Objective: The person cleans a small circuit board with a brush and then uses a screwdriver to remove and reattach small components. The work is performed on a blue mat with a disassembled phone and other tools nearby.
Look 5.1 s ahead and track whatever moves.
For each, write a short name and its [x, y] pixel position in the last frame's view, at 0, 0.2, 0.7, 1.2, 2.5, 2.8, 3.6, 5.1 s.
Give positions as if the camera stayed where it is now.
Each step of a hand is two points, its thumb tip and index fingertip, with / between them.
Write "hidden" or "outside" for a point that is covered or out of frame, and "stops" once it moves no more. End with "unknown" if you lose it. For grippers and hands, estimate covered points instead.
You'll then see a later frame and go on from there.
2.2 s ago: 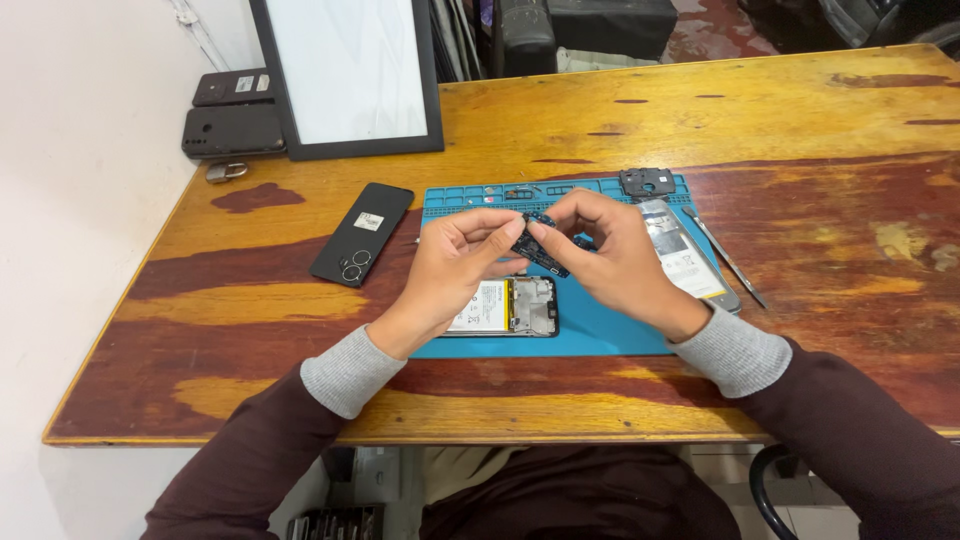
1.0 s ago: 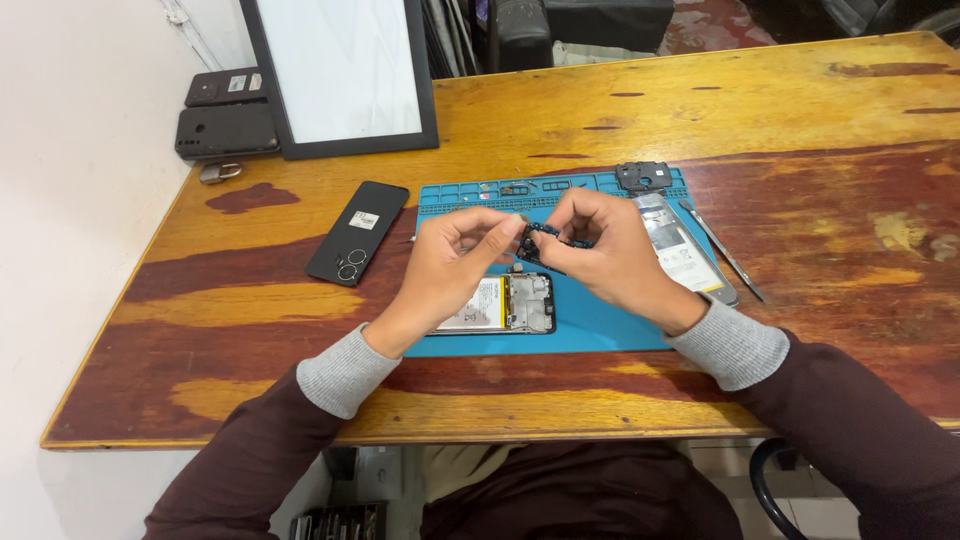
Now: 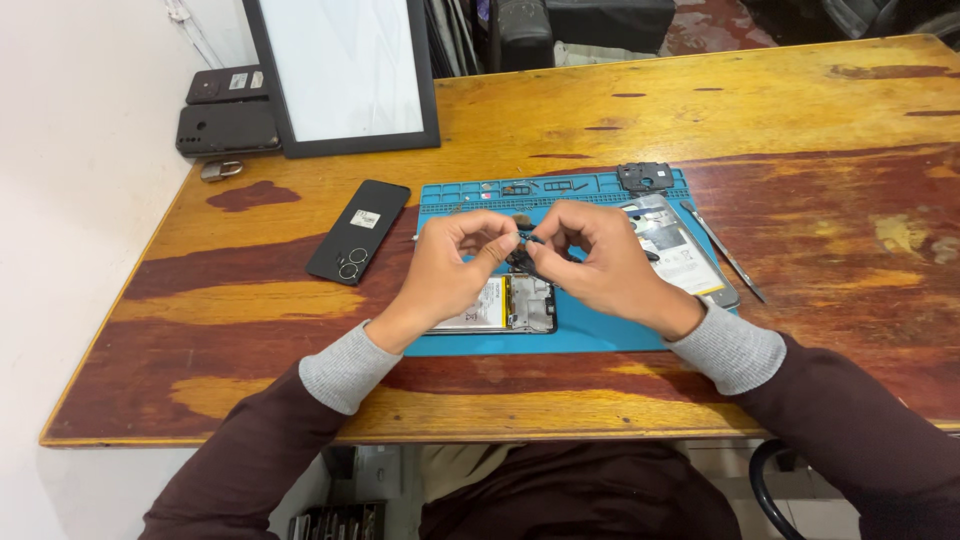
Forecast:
small dark blue circuit board: [528, 255] [526, 257] [531, 251] [546, 241] [539, 252] [536, 252] [519, 245] [549, 238]
left hand: [515, 239]/[519, 235] [506, 235]/[511, 232] [509, 227]/[517, 228] [492, 223]/[490, 227] [511, 230]/[517, 219] [507, 234]/[511, 224] [500, 221]/[505, 207] [515, 236]/[521, 235]
right hand: [530, 252]/[540, 254] [530, 246]/[529, 247] [537, 232]/[537, 238] [553, 224]/[553, 225] [538, 236]/[528, 224] [535, 238]/[522, 220] [539, 249]/[519, 212] [533, 231]/[527, 198]

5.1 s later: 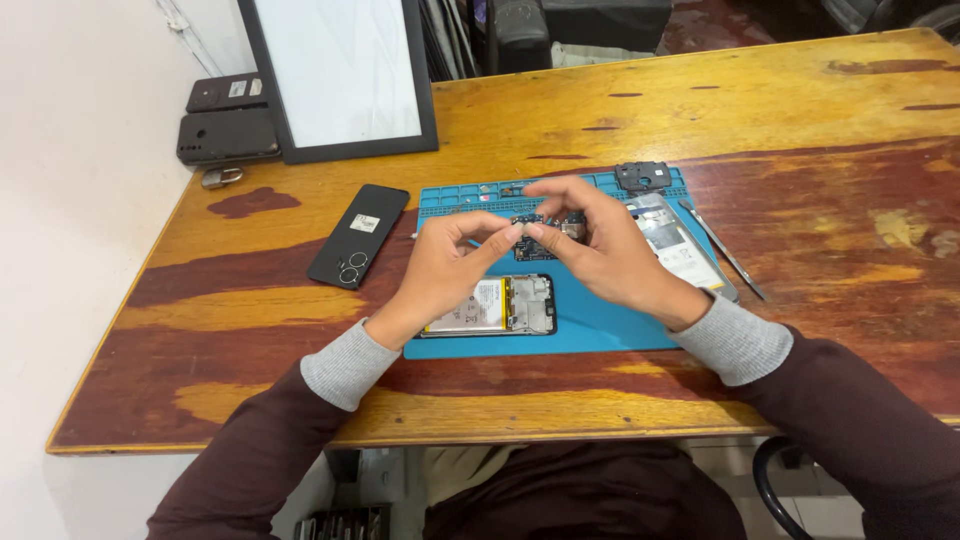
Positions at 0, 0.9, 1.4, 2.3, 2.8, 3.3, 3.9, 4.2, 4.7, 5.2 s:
right hand: [532, 231]/[526, 198] [536, 243]/[528, 211] [539, 229]/[533, 217] [536, 225]/[540, 225] [534, 226]/[536, 222] [538, 225]/[531, 217] stops

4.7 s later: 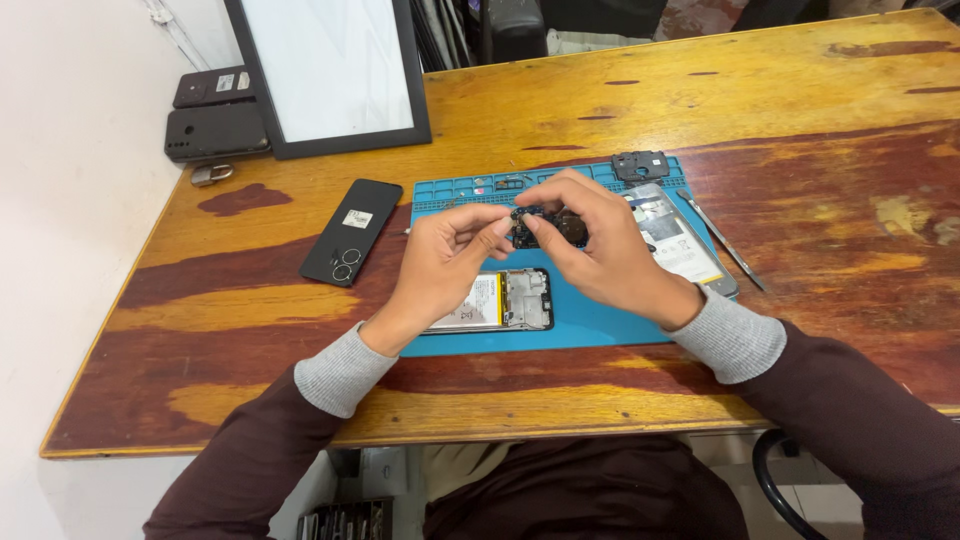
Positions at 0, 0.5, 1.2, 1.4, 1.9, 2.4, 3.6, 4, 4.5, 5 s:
small dark blue circuit board: [546, 228] [547, 227] [535, 219] [527, 219] [513, 211] [460, 170] [529, 220] [538, 224] [543, 225] [534, 219]
left hand: [505, 226]/[517, 216] [502, 223]/[517, 217] [497, 220]/[504, 214] [493, 213]/[500, 204] [481, 202]/[489, 201] [423, 175]/[429, 169] [499, 221]/[508, 209] [503, 227]/[516, 213] [507, 228]/[515, 216] [498, 220]/[507, 213]
right hand: [528, 225]/[522, 206] [528, 222]/[525, 205] [538, 208]/[521, 195] [538, 212]/[526, 196] [545, 194]/[531, 189] [456, 262]/[448, 243] [531, 226]/[525, 205] [527, 225]/[517, 207] [528, 220]/[520, 203] [529, 257]/[507, 187]

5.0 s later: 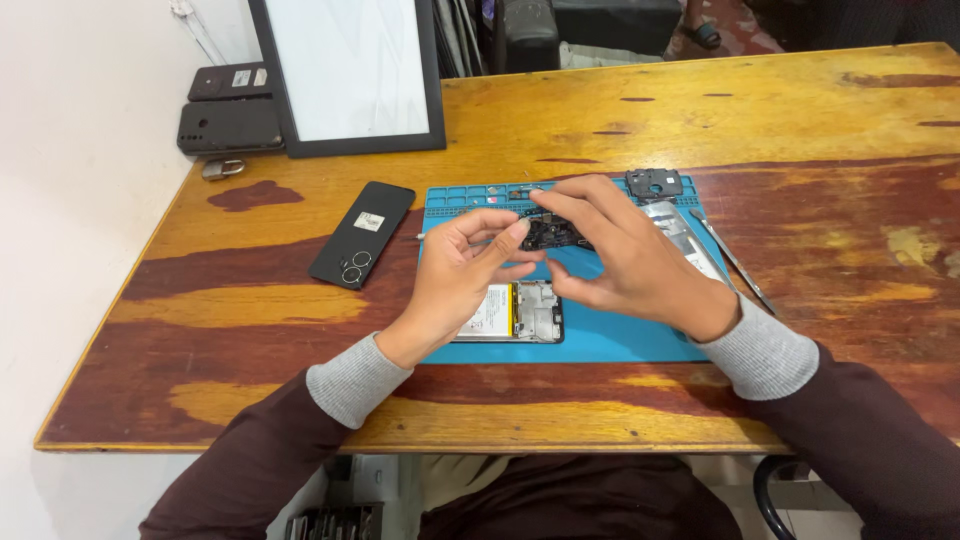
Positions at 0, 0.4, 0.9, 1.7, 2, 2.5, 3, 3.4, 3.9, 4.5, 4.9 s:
small dark blue circuit board: [555, 231] [551, 233] [553, 240] [551, 236] [552, 238] [554, 238] [555, 237] [554, 235] [557, 235] [551, 242] [499, 211]
left hand: [517, 230]/[526, 223] [516, 230]/[525, 224] [515, 230]/[526, 225] [505, 219]/[523, 221] [515, 226]/[524, 224] [514, 228]/[525, 223] [515, 226]/[526, 217] [514, 228]/[530, 215] [523, 239]/[535, 215] [521, 231]/[527, 224] [475, 197]/[477, 193]
right hand: [548, 269]/[532, 198] [556, 257]/[531, 203] [555, 272]/[533, 205] [552, 264]/[539, 218] [552, 268]/[539, 223] [553, 269]/[541, 213] [555, 267]/[541, 210] [555, 262]/[538, 217] [554, 260]/[542, 218] [547, 267]/[546, 208] [611, 197]/[614, 184]

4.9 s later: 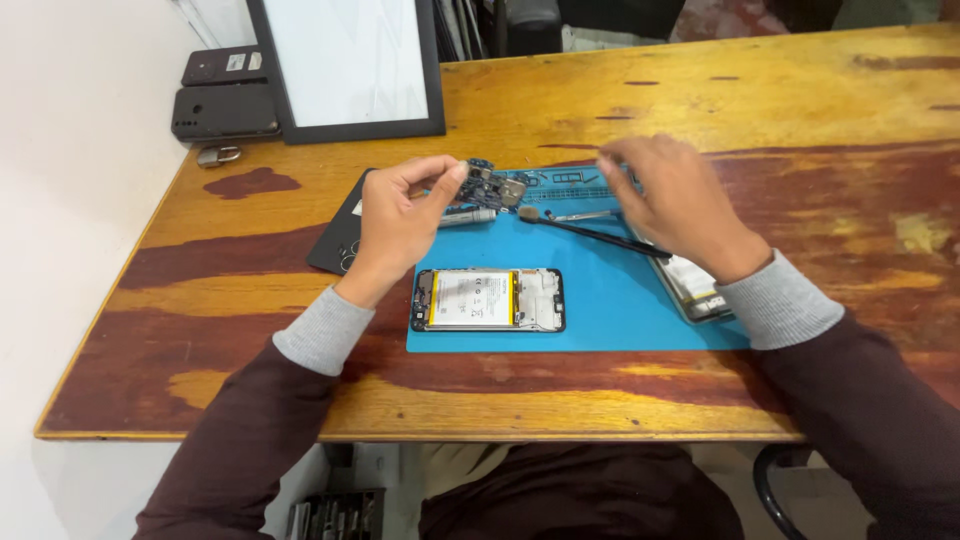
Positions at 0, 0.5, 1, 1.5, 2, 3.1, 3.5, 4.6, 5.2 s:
small dark blue circuit board: [489, 186] [502, 207] [509, 223] [513, 221] [519, 226] [522, 230] [523, 229] [519, 218] [524, 221]
left hand: [463, 171]/[467, 168] [484, 180]/[490, 183] [492, 192]/[502, 189] [494, 192]/[502, 196] [505, 198]/[511, 202] [521, 232]/[521, 205] [522, 232]/[520, 204] [518, 215]/[514, 193] [525, 218]/[518, 195]
right hand: [605, 170]/[608, 156] [558, 222]/[555, 211] [551, 205]/[554, 199] [544, 216]/[539, 200] [540, 223]/[536, 215] [544, 225]/[538, 218] [544, 223]/[540, 218] [540, 224]/[534, 215] [541, 220]/[539, 222]

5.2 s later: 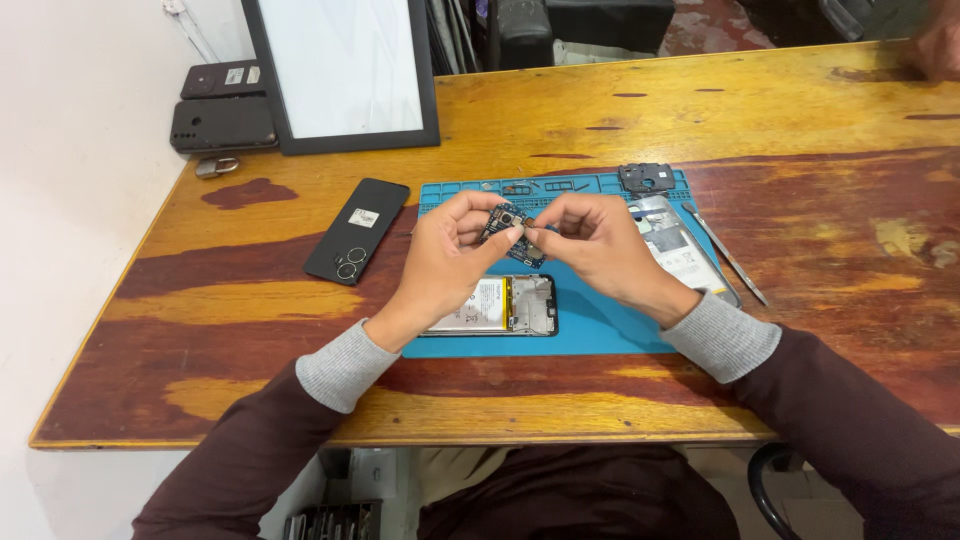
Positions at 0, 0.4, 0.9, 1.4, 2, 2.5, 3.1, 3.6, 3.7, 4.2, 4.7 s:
small dark blue circuit board: [516, 235] [516, 233] [521, 241] [520, 237] [531, 242] [527, 243] [534, 237] [529, 236] [529, 237] [546, 221] [531, 202]
left hand: [517, 233]/[511, 210] [517, 232]/[513, 206] [515, 236]/[515, 210] [518, 231]/[516, 210] [516, 227]/[526, 219] [512, 223]/[522, 219] [500, 206]/[520, 217] [506, 217]/[513, 220] [506, 216]/[515, 220] [510, 221]/[519, 227] [492, 207]/[502, 208]
right hand: [533, 234]/[530, 236] [536, 234]/[531, 234] [539, 230]/[535, 227] [537, 234]/[533, 230] [534, 238]/[533, 238] [535, 239]/[531, 237] [542, 227]/[539, 235] [538, 228]/[536, 234] [539, 231]/[537, 236] [553, 210]/[549, 217] [559, 199]/[562, 234]

